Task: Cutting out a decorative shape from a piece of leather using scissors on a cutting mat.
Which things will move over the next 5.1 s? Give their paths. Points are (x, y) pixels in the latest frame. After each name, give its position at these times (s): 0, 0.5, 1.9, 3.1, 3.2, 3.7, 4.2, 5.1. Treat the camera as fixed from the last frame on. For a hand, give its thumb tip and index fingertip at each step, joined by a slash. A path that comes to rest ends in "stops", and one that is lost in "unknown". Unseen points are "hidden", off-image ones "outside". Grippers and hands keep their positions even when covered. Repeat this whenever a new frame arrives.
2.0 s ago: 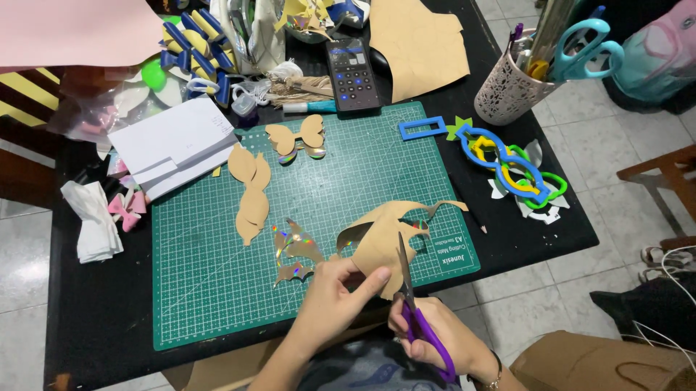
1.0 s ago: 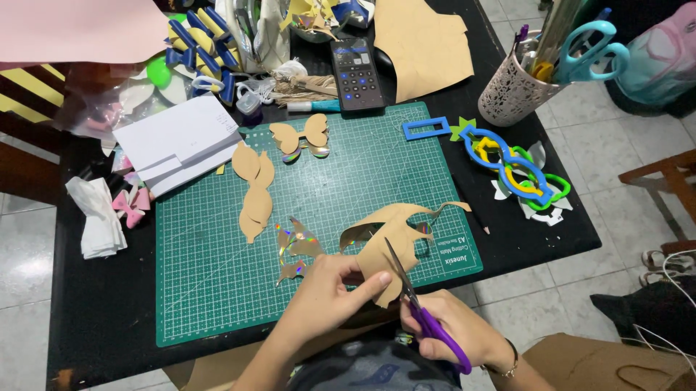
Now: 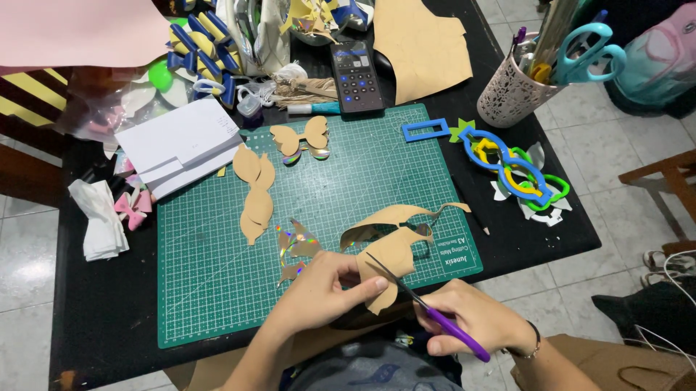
purple-handled scissors: (426, 307) (418, 307) (409, 315) (409, 318) (410, 318) (410, 318) (411, 317) (422, 324)
tan leather bow piece: (387, 262) (385, 258) (386, 266) (395, 275) (397, 275) (398, 278) (395, 276) (391, 284)
curved tan holographic leather offcut: (403, 211) (400, 204) (398, 197) stops
left hand: (385, 282)/(367, 299) (382, 265)/(372, 286) (390, 276)/(387, 294) (392, 261)/(394, 272) (394, 261)/(396, 271) (392, 266)/(397, 268) (388, 264)/(396, 263) (390, 268)/(390, 283)
right hand: (425, 348)/(438, 334) (417, 345)/(427, 336) (401, 345)/(404, 344) (402, 340)/(396, 334) (408, 339)/(397, 335) (406, 336)/(393, 332) (404, 337)/(401, 336) (409, 338)/(410, 353)

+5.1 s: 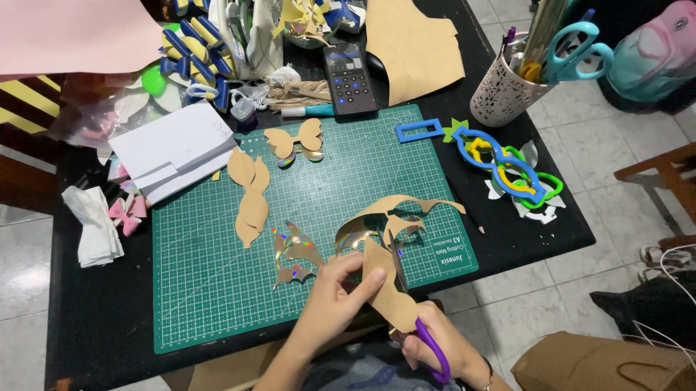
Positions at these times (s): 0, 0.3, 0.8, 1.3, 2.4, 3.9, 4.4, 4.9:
purple-handled scissors: (419, 324) (414, 317) (412, 310) (409, 309) (409, 311) (437, 249) stops
tan leather bow piece: (387, 285) (388, 285) (384, 285) (383, 287) (384, 288) (342, 252) (348, 255) (342, 251)
left hand: (386, 269)/(386, 283) (387, 270)/(382, 290) (383, 270)/(364, 294) (384, 272)/(366, 296) (387, 274)/(376, 298) (347, 249)/(342, 266) (355, 255)/(339, 276) (350, 255)/(347, 266)
right hand: (405, 338)/(408, 353) (408, 338)/(391, 339) (409, 339)/(411, 336) (412, 339)/(407, 350) (412, 347)/(403, 353) (592, 375)/(595, 377) unknown

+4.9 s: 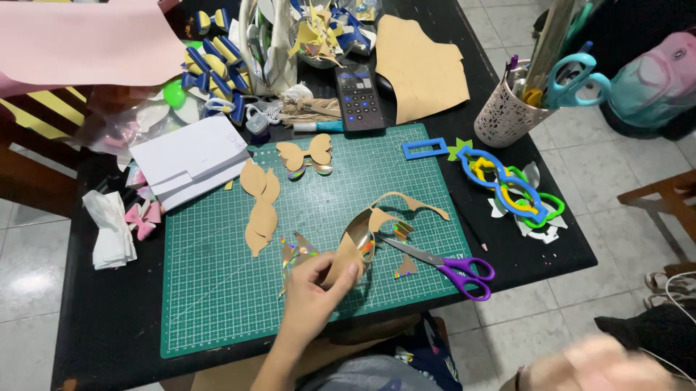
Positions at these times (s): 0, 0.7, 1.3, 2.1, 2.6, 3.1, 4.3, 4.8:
purple-handled scissors: (442, 264) (442, 264) (442, 264) (442, 264) (442, 264) (446, 264) (389, 317) (387, 304)
tan leather bow piece: (347, 261) (347, 268) (348, 266) (349, 267) (348, 266) (353, 260) (340, 249) (362, 269)
left hand: (355, 265)/(351, 276) (353, 273)/(346, 286) (356, 272)/(345, 288) (357, 273)/(342, 292) (355, 272)/(338, 291) (359, 260)/(363, 258) (351, 242)/(349, 256) (375, 267)/(373, 276)

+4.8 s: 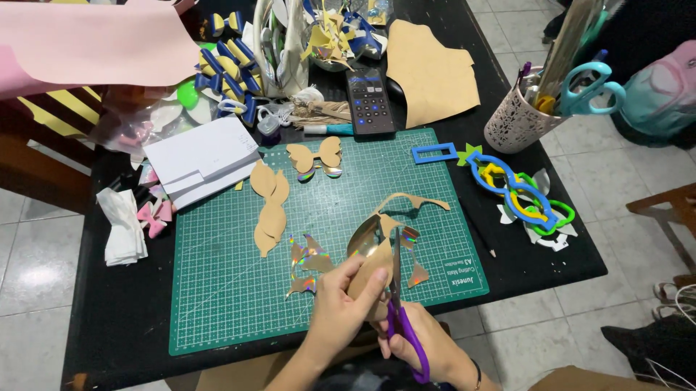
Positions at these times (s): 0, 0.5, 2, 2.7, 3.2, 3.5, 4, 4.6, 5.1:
purple-handled scissors: (396, 310) (398, 311) (412, 319) (416, 319) (407, 323) (408, 324) (410, 320) (420, 311) (432, 293)
tan leather bow piece: (372, 274) (376, 279) (378, 290) (379, 293) (392, 302) (393, 304) (391, 302) (374, 285) (374, 281)
left hand: (385, 272)/(382, 281) (388, 279)/(377, 297) (388, 284)/(383, 304) (389, 283)/(381, 304) (397, 282)/(394, 299) (399, 285)/(392, 304) (397, 286)/(393, 295) (385, 280)/(382, 286) (394, 281)/(379, 285)
right hand: (394, 341)/(387, 343) (395, 341)/(393, 351) (415, 358)/(415, 348) (408, 357)/(423, 349) (402, 354)/(397, 351) (402, 356)/(401, 352) (400, 349)/(404, 354) (419, 348)/(425, 339) (411, 320)/(430, 324)

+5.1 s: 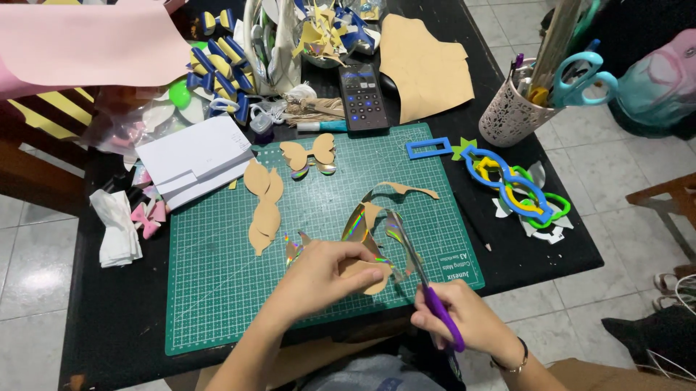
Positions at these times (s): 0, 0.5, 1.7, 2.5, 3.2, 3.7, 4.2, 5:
purple-handled scissors: (426, 287) (432, 261) (397, 299) (401, 297) (398, 302) (400, 300) stops
tan leather bow piece: (368, 276) (384, 267) (374, 226) (381, 225) (379, 238) stops
left hand: (388, 275)/(374, 280) (364, 252)/(375, 237) (373, 249)/(372, 248) (380, 253)/(380, 255) (384, 265)/(386, 272) (382, 263)/(374, 275) (384, 255)/(381, 265) (387, 259)/(379, 272)
right hand: (406, 314)/(425, 318) (403, 287)/(412, 287) (388, 340)/(393, 325) (387, 334)/(400, 327) (394, 342)/(385, 330) (396, 340)/(393, 330) (391, 339)/(395, 332) (399, 338)/(402, 332)

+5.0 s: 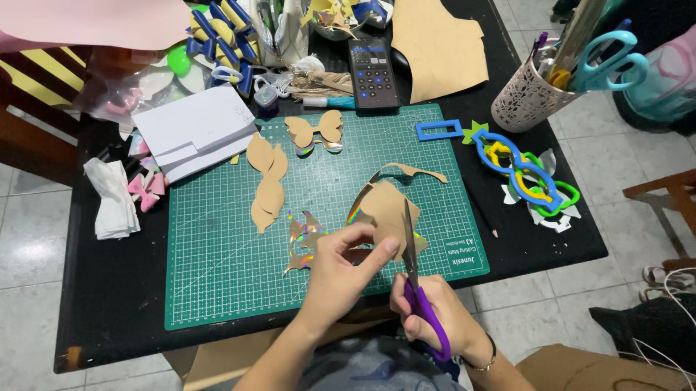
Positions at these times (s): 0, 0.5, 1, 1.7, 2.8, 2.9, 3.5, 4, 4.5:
purple-handled scissors: (414, 285) (418, 286) (418, 286) (421, 286) (425, 289) (426, 289) (428, 289) (423, 294) (410, 286)
tan leather bow piece: (390, 215) (395, 218) (397, 218) (401, 226) (405, 247) (405, 248) (405, 246) (395, 226) (403, 233)
left hand: (397, 242)/(387, 254) (402, 246)/(393, 255) (400, 247)/(397, 251) (401, 252)/(397, 262) (399, 259)/(397, 270) (399, 260)/(396, 272) (398, 256)/(399, 265) (382, 231)/(381, 228) (397, 246)/(393, 248)
right hand: (408, 321)/(408, 315) (414, 321)/(410, 311) (412, 320)/(415, 317) (421, 329)/(422, 318) (426, 332)/(434, 316) (425, 331)/(435, 317) (418, 329)/(434, 316) (420, 332)/(427, 326) (403, 321)/(404, 312)

